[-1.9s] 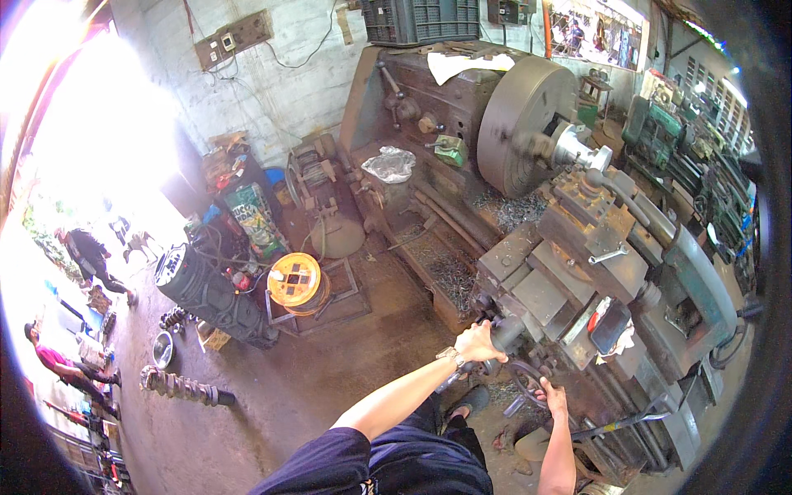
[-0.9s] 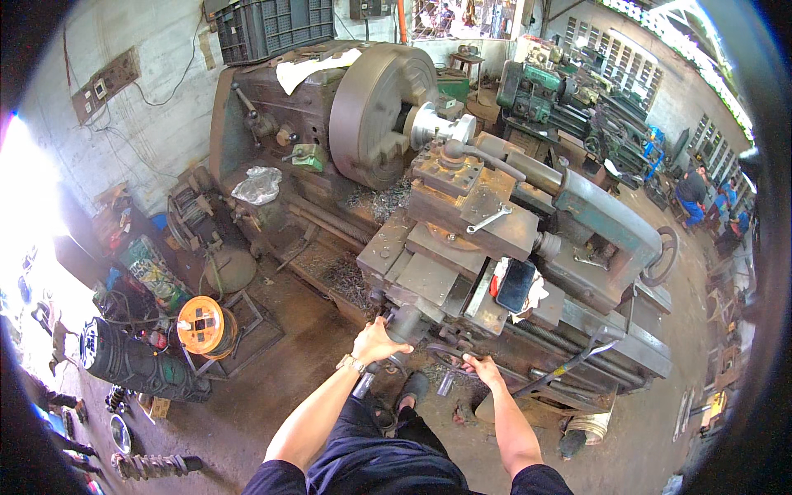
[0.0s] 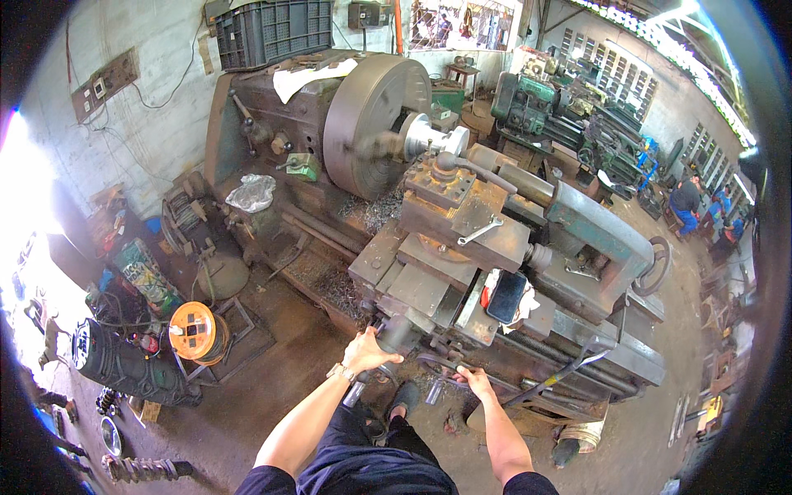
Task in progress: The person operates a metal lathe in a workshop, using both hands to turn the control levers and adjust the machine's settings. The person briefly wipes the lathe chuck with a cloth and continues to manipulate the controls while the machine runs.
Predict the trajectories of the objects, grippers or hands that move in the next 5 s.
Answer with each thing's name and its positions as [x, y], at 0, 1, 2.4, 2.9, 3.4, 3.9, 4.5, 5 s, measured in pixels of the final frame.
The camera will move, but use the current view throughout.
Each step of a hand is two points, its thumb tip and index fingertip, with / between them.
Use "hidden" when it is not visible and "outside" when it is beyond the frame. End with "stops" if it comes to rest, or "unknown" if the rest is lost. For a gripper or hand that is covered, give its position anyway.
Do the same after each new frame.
right hand: [458, 368]/[457, 370] [437, 359]/[447, 372] [443, 364]/[449, 375] [447, 364]/[450, 376] [448, 365]/[457, 378] [450, 366]/[459, 380] stops

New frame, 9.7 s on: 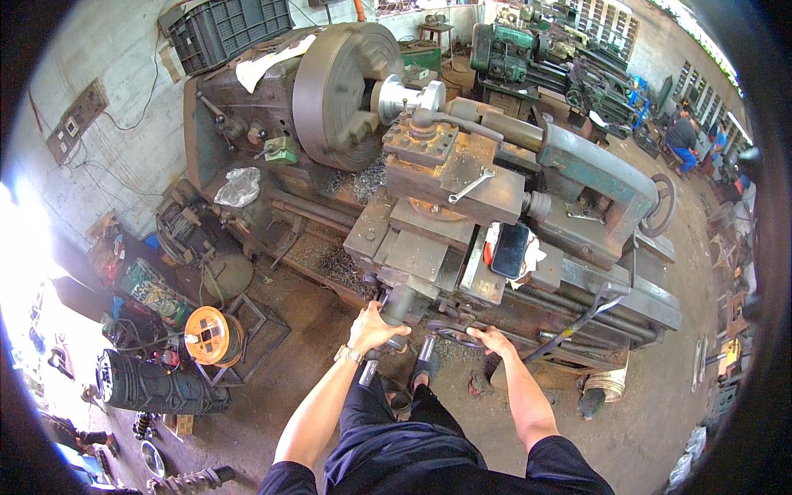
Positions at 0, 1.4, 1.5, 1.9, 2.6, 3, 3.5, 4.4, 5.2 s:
cross-slide crank wheel with silver handle: [379, 339] [379, 337] [380, 337] [380, 338] [380, 338] [379, 337] [379, 338] [390, 326] [388, 330]
right hand: [467, 331]/[475, 332] [458, 328]/[475, 331] [449, 327]/[466, 329] [444, 327]/[461, 328] [448, 327]/[464, 331] [450, 329]/[468, 332] [454, 328]/[465, 334] [468, 323]/[482, 325] [470, 324]/[478, 333]

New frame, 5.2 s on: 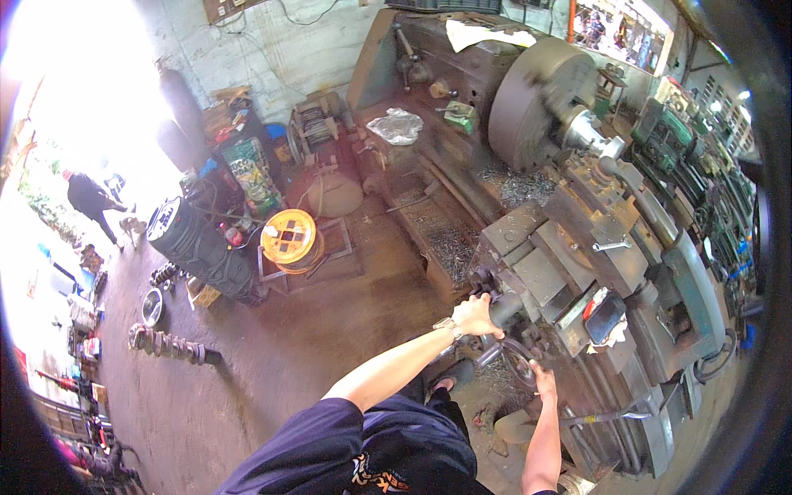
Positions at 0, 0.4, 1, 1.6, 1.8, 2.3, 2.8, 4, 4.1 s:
dark spoked carriage handwheel: [520, 363] [512, 361] [512, 358] stops
cross-slide crank wheel with silver handle: [475, 325] [464, 328] [459, 329] [460, 322] [460, 321] [460, 322] [465, 323] [462, 332] [462, 330]
left hand: [500, 336]/[484, 300] [494, 338]/[478, 300] [489, 336]/[474, 299] [482, 331]/[469, 295] [483, 331]/[469, 294] [484, 330]/[470, 294] [491, 336]/[478, 299] stops
right hand: [532, 361]/[531, 373] [526, 364]/[533, 373] [521, 366]/[525, 370] [520, 363]/[517, 363] [519, 363]/[516, 363] [517, 356]/[516, 360] [511, 350]/[524, 356] [521, 355]/[531, 364] [521, 356]/[530, 364]

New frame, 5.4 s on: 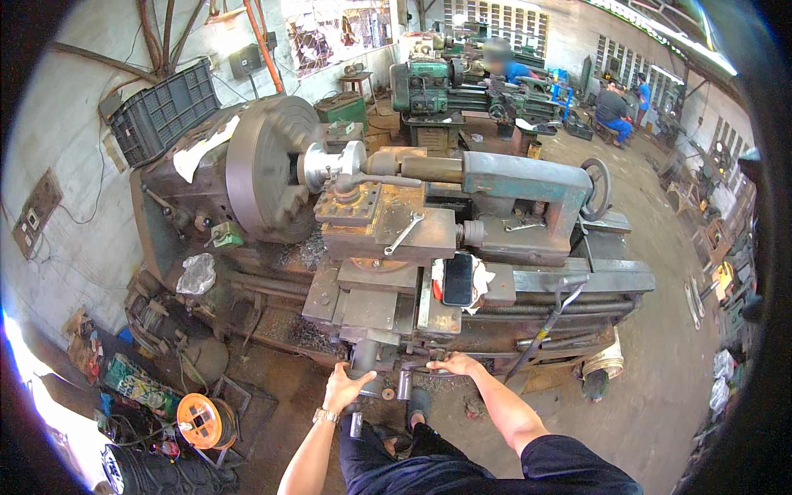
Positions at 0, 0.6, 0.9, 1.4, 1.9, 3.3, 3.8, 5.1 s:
right hand: [428, 368]/[440, 358] [431, 367]/[441, 363] [431, 368]/[440, 360] [433, 367]/[442, 367] [435, 367]/[439, 366] [436, 368]/[438, 372] [437, 368]/[441, 373] [412, 366]/[428, 369]

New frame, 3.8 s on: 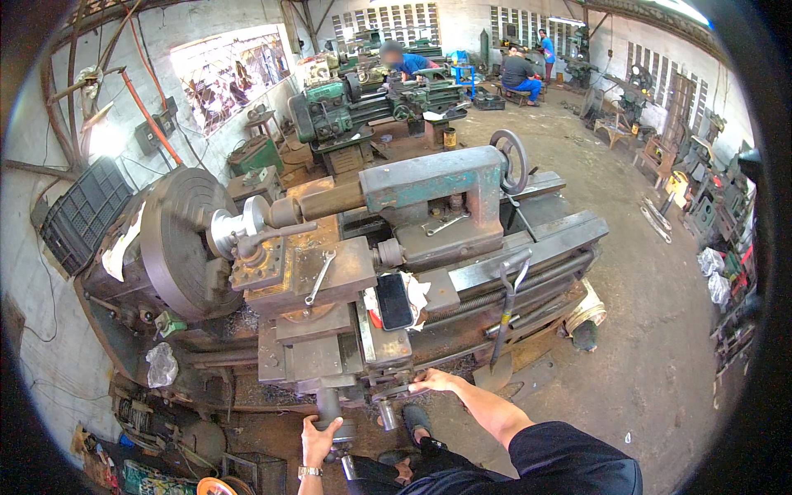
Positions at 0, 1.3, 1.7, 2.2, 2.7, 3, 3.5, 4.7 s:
right hand: [410, 388]/[417, 390] [382, 395]/[402, 390] [387, 395]/[405, 388] [392, 393]/[411, 383] [394, 392]/[408, 386] [395, 392]/[409, 384] [400, 390]/[414, 380] [406, 387]/[422, 379]

